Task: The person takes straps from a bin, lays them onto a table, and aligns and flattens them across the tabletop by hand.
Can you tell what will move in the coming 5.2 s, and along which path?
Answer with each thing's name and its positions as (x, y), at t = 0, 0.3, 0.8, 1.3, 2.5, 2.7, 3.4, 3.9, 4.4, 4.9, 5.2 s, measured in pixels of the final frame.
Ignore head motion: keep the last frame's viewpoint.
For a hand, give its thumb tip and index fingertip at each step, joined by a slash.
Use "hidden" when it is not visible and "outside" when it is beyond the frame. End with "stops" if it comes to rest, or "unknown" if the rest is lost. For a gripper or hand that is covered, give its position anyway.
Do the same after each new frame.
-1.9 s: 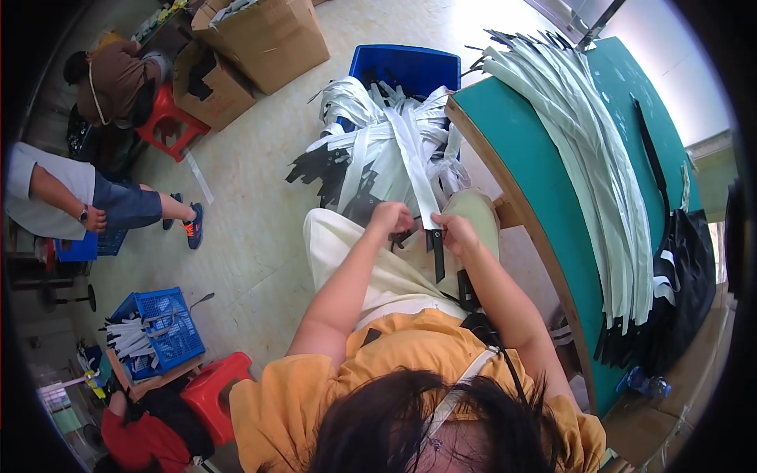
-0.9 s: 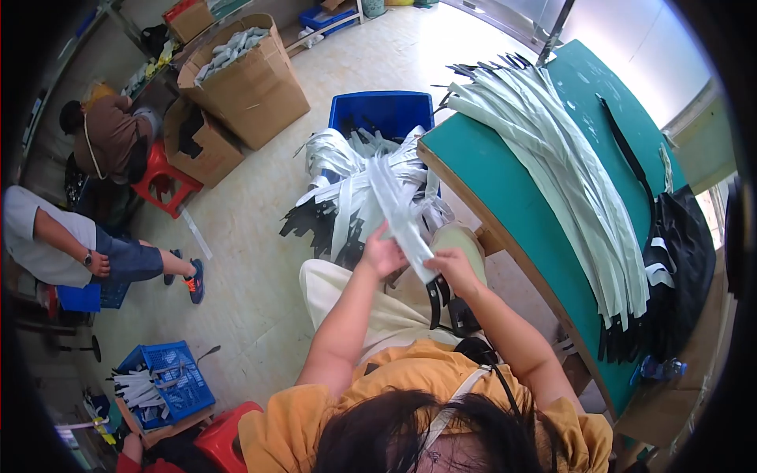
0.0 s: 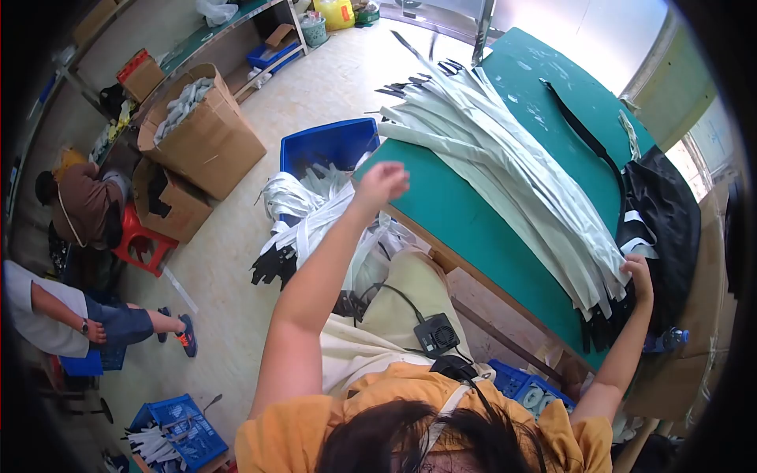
small bunch of white black-tipped straps: (535, 160) (530, 181) (529, 170) hidden hidden hidden hidden hidden hidden hidden hidden
large bundle of white black-tipped straps: (520, 175) (520, 175) (520, 175) (520, 175) (520, 175) (520, 175) (520, 175) (511, 163) (499, 183) stops
left hand: (400, 172)/(401, 169) (338, 269)/(339, 265) (357, 312)/(349, 309) (346, 299)/(339, 298) outside (459, 286)/(456, 263) (434, 291)/(429, 281) (471, 222)/(451, 199) (500, 212)/(474, 170) (497, 214)/(475, 174) (495, 214)/(473, 177)
right hand: (627, 268)/(626, 271) (630, 280)/(626, 282) (560, 250)/(580, 233) (550, 255)/(573, 236) (554, 256)/(577, 236) (553, 255)/(574, 234) (571, 177)/(590, 167) (544, 175)/(549, 171) (534, 187)/(539, 179) (540, 190)/(549, 174) (538, 199)/(543, 182)

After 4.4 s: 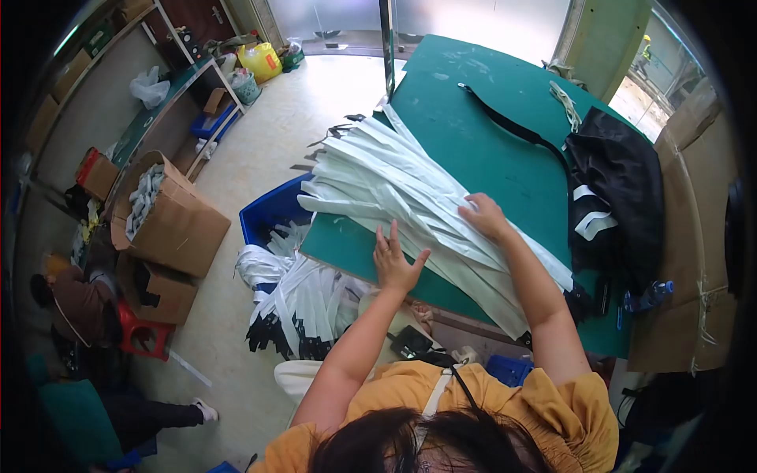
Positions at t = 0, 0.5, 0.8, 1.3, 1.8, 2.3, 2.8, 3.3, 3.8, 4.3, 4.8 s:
right hand: (461, 211)/(468, 198) (465, 214)/(475, 192) (467, 222)/(472, 200) (498, 181)/(500, 173) (479, 215)/(482, 196) (491, 186)/(494, 183) (480, 210)/(488, 195) (489, 206)/(490, 199) (477, 201)/(487, 189) (472, 225)/(482, 206) (478, 238)/(479, 211)

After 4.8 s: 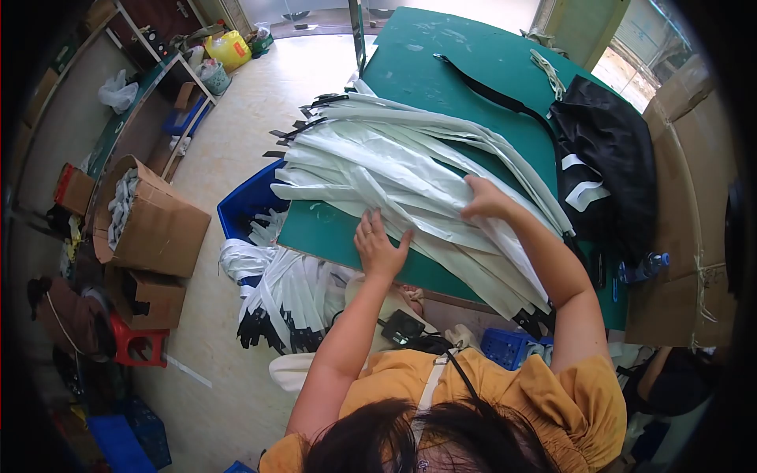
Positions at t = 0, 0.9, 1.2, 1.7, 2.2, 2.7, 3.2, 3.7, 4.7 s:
right hand: (464, 215)/(464, 186) (453, 203)/(451, 178) (463, 160)/(470, 147) (444, 220)/(448, 188) (451, 199)/(455, 193) (453, 201)/(457, 189) (481, 203)/(483, 181) (501, 203)/(515, 181) (472, 270)/(472, 242)

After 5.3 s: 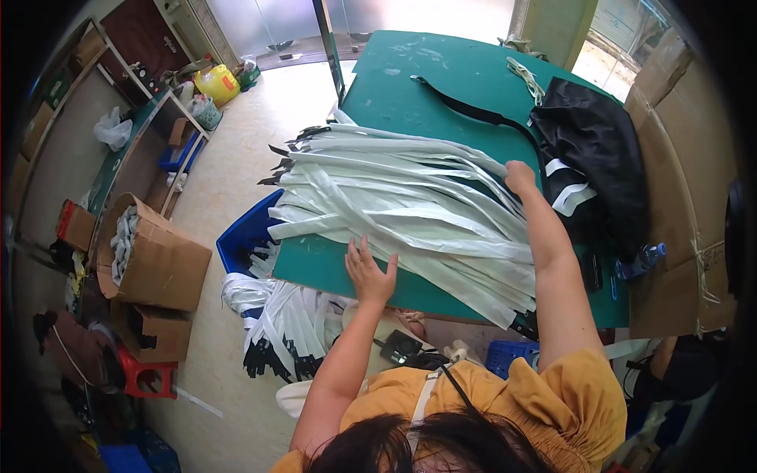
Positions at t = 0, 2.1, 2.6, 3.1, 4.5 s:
right hand: (510, 175)/(508, 169) (472, 196)/(474, 186) (480, 166)/(482, 155) (465, 201)/(468, 191) (457, 206)/(455, 200)

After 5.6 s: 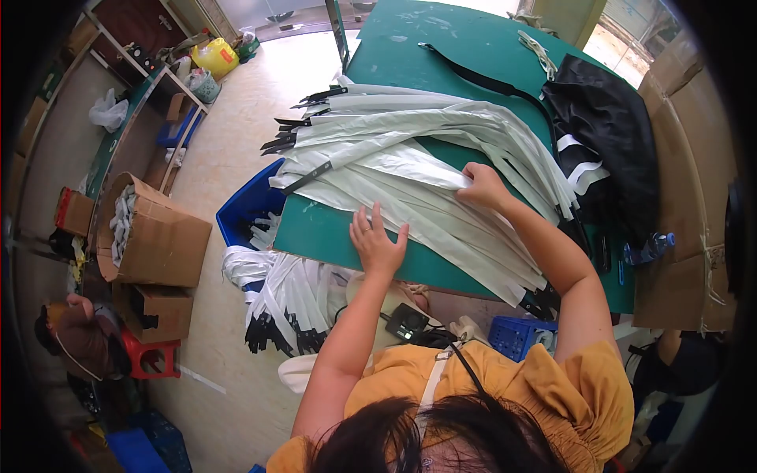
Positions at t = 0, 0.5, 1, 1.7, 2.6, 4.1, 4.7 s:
right hand: (462, 197)/(465, 183) (480, 136)/(488, 127) (492, 130)/(496, 121) (477, 195)/(478, 180) (458, 210)/(465, 188) (460, 211)/(467, 189) (467, 191)/(470, 167)

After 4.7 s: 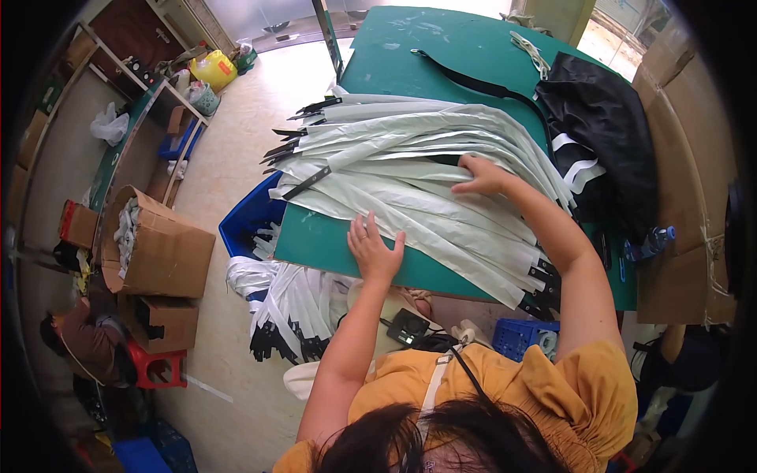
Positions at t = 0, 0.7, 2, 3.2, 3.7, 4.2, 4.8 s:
right hand: (461, 196)/(463, 172) (470, 178)/(455, 159) (450, 200)/(454, 191) (455, 208)/(459, 188) (459, 202)/(459, 191) (458, 214)/(452, 180) (452, 231)/(457, 221)

